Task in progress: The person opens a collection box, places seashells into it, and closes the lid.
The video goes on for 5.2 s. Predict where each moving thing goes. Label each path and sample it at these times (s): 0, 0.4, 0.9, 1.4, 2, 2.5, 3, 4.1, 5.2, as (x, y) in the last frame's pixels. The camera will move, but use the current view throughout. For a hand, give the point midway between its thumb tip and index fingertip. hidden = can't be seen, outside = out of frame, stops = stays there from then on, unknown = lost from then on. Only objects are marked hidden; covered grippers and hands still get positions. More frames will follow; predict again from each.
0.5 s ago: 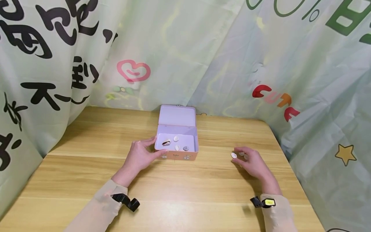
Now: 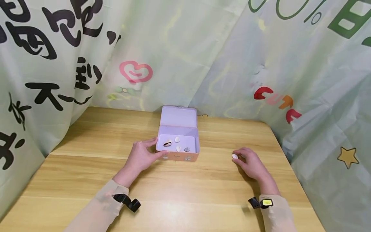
small white seashell: (235, 156) (235, 153) (229, 147) (223, 141) (210, 134) (199, 132) (191, 131) (180, 136) (177, 145)
right hand: (238, 157) (237, 153) (232, 147) (225, 141) (212, 134) (200, 132) (192, 133) (181, 138) (186, 137)

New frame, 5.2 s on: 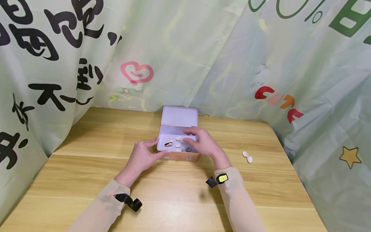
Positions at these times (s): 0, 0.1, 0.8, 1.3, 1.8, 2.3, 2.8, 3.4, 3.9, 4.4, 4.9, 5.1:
small white seashell: (245, 154) (245, 154) (245, 154) (245, 154) (245, 154) (245, 154) (245, 153) (235, 145) (228, 141) (218, 137) (206, 136) (203, 135)
right hand: (187, 137) (190, 136) (216, 140) (236, 144) (249, 151) (250, 155) (249, 153) (239, 145) (231, 141) (221, 137) (209, 137) (206, 136)

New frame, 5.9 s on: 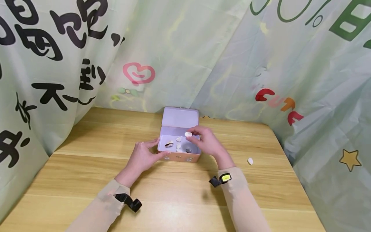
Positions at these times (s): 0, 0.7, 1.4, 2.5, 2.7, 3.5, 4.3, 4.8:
small white seashell: (188, 134) (179, 137) hidden hidden hidden hidden hidden hidden
right hand: (190, 136) (181, 140) (180, 141) (221, 140) (228, 142) (248, 151) (253, 159) (254, 160)

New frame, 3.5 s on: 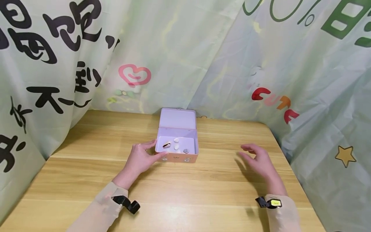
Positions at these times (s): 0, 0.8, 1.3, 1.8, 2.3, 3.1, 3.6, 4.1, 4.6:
small white seashell: (247, 160) (247, 160) (247, 159) (249, 156) (245, 152) (233, 144) (224, 140) (215, 137) (204, 135)
right hand: (245, 150) (250, 158) (251, 159) (252, 156) (249, 151) (235, 144) (227, 140) (217, 136) (207, 135)

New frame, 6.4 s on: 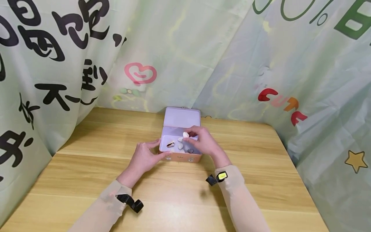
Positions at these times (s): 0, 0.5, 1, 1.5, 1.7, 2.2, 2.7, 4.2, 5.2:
small white seashell: (185, 135) (185, 142) (185, 149) stops
left hand: (170, 146) (170, 146) (168, 145) (168, 128) (168, 123) (167, 117) (169, 116) (170, 114) (170, 112)
right hand: (187, 137) (185, 138) (198, 131) (207, 124) (208, 123) (207, 120) (205, 120) (205, 119) (208, 118)

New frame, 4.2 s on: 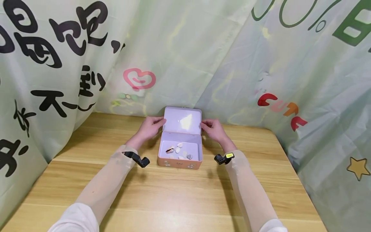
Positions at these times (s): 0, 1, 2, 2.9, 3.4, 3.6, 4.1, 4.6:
left hand: (169, 118) (169, 117) (169, 122) (169, 129) (169, 131) (168, 132) (168, 135) (168, 137)
right hand: (205, 124) (207, 123) (209, 129) (209, 136) (205, 148) (199, 151) (187, 149) (186, 148)

